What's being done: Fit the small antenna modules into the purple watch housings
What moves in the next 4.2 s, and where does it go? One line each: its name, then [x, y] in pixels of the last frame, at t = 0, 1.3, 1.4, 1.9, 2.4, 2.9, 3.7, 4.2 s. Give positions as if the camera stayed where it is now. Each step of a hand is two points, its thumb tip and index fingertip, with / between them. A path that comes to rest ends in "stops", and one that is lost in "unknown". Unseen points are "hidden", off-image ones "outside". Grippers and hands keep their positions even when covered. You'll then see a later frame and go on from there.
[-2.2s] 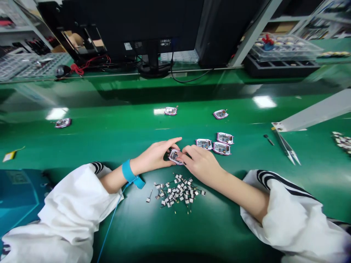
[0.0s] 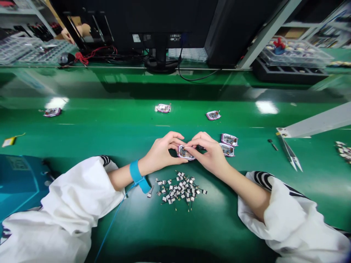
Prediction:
purple watch housing: [186, 153] [178, 150] [160, 125] [131, 115] stops
purple watch housing: [163, 108] [163, 108] [163, 108] [153, 108] [184, 149] [190, 147] [186, 150] [188, 150]
left hand: [189, 162]/[184, 141] [180, 153]/[176, 136] [164, 133]/[156, 119] [173, 155]/[180, 156] [180, 168]/[189, 171] [188, 154]/[186, 150] [183, 154]/[186, 153] [187, 154]/[188, 153]
right hand: [186, 147]/[185, 147] [180, 141]/[177, 140] [173, 123]/[169, 114] [153, 114]/[154, 106] [185, 156]/[184, 142] [189, 154]/[190, 153] [188, 155]/[187, 140] [189, 156]/[188, 145]

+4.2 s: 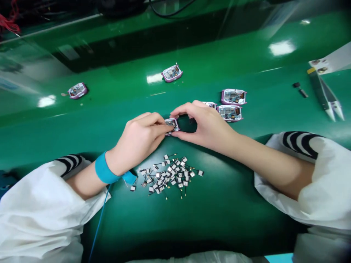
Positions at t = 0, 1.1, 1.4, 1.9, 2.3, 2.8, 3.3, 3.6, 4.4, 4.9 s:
black pressing tool: hidden hidden hidden hidden hidden hidden hidden hidden [190, 117] [184, 121]
right hand: [174, 133]/[172, 119] [174, 133]/[173, 119] [174, 133]/[174, 118] [174, 132]/[174, 119] [174, 133]/[173, 119] [174, 133]/[173, 119] [174, 133]/[174, 119] [179, 130]/[178, 111] [185, 124]/[186, 114] [178, 127]/[187, 124]

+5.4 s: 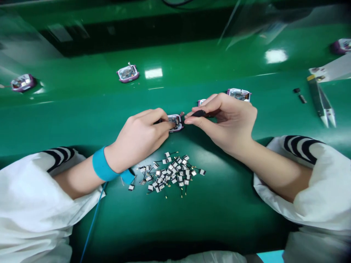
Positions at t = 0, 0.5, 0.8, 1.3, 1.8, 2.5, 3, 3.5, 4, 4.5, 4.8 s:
black pressing tool: [195, 115] [202, 121] [204, 126] [204, 126] [204, 126] [203, 126] [203, 126] [206, 122] [206, 122] [204, 118] [204, 119]
left hand: [170, 127]/[170, 130] [172, 128]/[176, 125] [172, 131]/[178, 127] [173, 130]/[177, 127] [174, 130]/[177, 128] [176, 130]/[176, 129] [177, 129]/[176, 129] [173, 127]/[177, 126] [174, 128]/[174, 128] stops
right hand: [187, 121]/[198, 120] [196, 129]/[204, 124] [198, 132]/[204, 128] [200, 132]/[204, 129] [198, 132]/[202, 127] [200, 132]/[203, 128] [199, 132]/[206, 129] [198, 132]/[214, 125] [198, 132]/[210, 126] [199, 123]/[197, 114] [199, 123]/[199, 116]

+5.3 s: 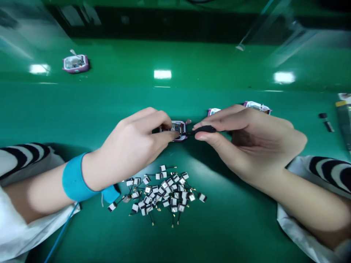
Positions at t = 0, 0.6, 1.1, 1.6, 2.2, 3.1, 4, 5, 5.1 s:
purple watch housing: [76, 64] [76, 64] [76, 64] [76, 64] [76, 64] [76, 64] [76, 64] [14, 57] [38, 52]
black pressing tool: [201, 131] [196, 133] [194, 136] [195, 136] [195, 136] [192, 134] [193, 134] hidden hidden
right hand: [196, 137]/[206, 134] [196, 137]/[206, 142] [195, 140]/[204, 152] [191, 138]/[200, 146] [189, 137]/[205, 149] [185, 135]/[200, 147] [188, 136]/[200, 144] outside [31, 63]/[14, 31]

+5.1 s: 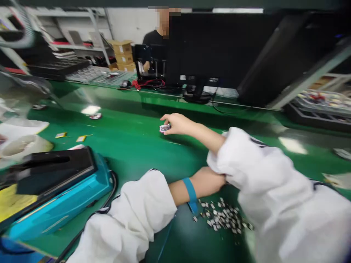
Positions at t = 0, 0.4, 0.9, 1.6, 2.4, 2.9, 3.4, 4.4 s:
purple watch housing: [165, 129] [229, 160] [233, 162] stops
right hand: [166, 134]/[163, 123] [231, 167]/[228, 158] [232, 187]/[231, 173] [232, 186]/[232, 175] [232, 186]/[231, 176] [233, 186]/[232, 176] [233, 186]/[231, 177] [247, 189]/[253, 185]

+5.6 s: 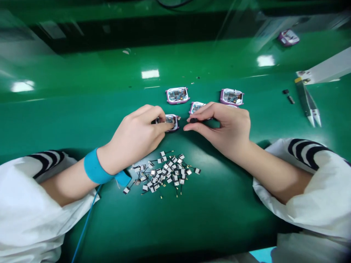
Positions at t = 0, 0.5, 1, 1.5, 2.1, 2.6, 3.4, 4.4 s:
black pressing tool: [192, 121] [190, 121] [185, 118] [176, 122] [177, 124] [189, 111] [185, 108] [187, 119]
left hand: [167, 127]/[172, 127] [167, 128]/[172, 127] [167, 129]/[171, 129] [168, 127]/[165, 133] [165, 127]/[166, 134] [166, 127]/[173, 131] [167, 126]/[174, 127] [172, 134]/[171, 128]
right hand: [185, 128]/[195, 125] [189, 127]/[200, 127] [182, 123]/[192, 126] [177, 123]/[183, 132] [174, 125]/[184, 134] [186, 109]/[197, 113] [181, 106]/[194, 107] [183, 123]/[193, 123]

